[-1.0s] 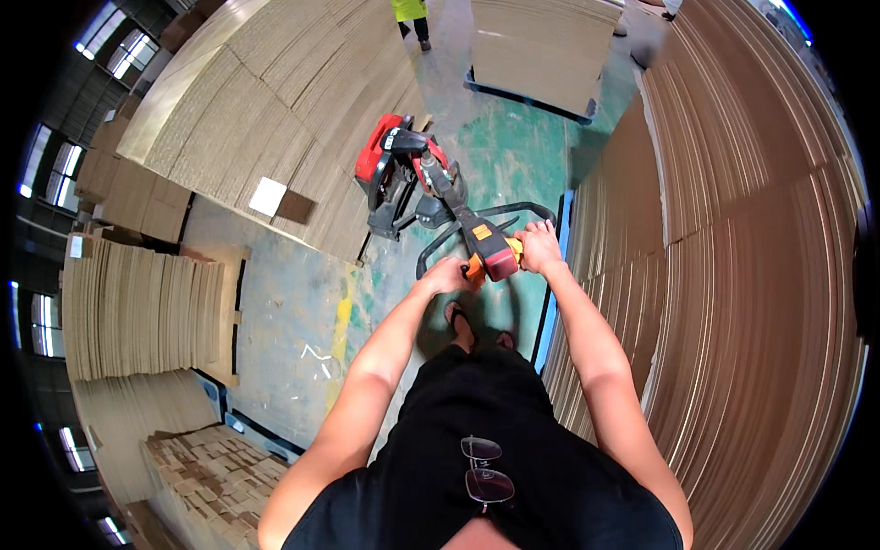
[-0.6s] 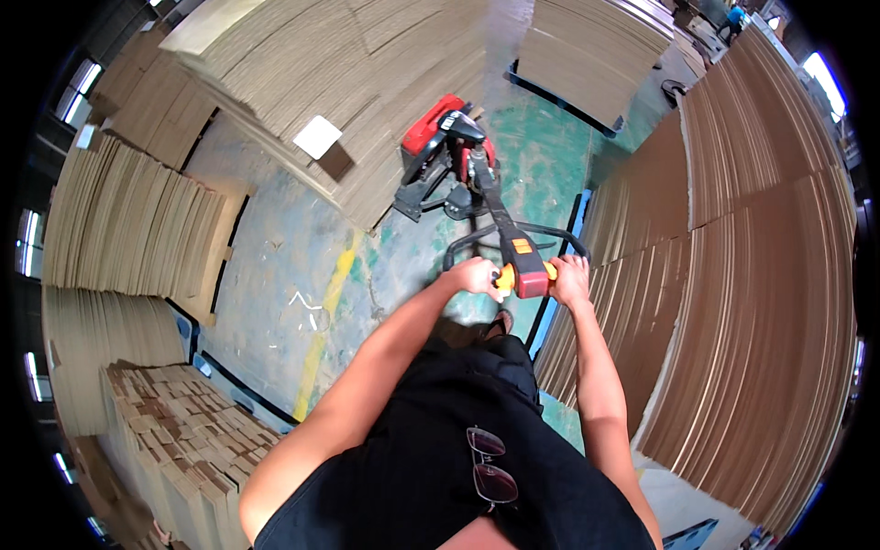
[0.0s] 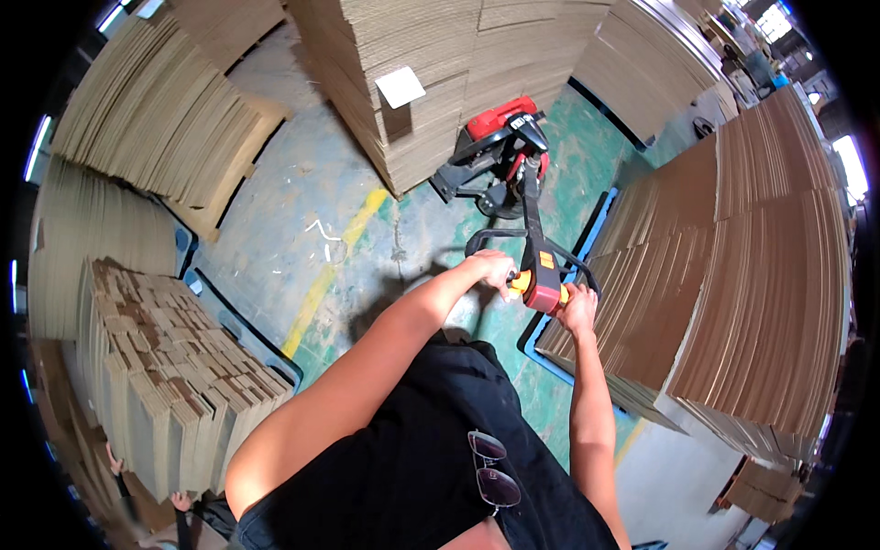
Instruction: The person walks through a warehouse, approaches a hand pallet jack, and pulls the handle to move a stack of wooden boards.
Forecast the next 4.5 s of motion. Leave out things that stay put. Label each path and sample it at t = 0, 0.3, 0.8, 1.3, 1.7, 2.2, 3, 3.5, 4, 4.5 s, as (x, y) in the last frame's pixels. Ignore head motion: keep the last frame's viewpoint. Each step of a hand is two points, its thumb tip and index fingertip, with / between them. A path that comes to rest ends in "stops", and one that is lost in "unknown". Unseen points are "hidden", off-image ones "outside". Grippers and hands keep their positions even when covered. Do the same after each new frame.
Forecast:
red and black pallet jack: (512, 172) (526, 154) (531, 139) (497, 150) (484, 143) (476, 219) (417, 376) (411, 503) outside outside
tall cardboard sheet stack with white label: (437, 71) (451, 51) (456, 36) (427, 41) (416, 26) (422, 34) (345, 77) (270, 332) outside outside
left hand: (505, 302)/(508, 281) (495, 292)/(500, 255) (481, 267)/(487, 248) (480, 259)/(485, 262) (441, 271)/(445, 270) (385, 340)/(393, 335) (343, 444)/(351, 438) (347, 533)/(353, 530) outside outside
right hand: (557, 311)/(565, 292) (553, 305)/(566, 280) (550, 300)/(566, 271) (544, 321)/(567, 290) (507, 350)/(538, 314) (452, 438)/(492, 403) (399, 534)/(434, 513) outside outside outside

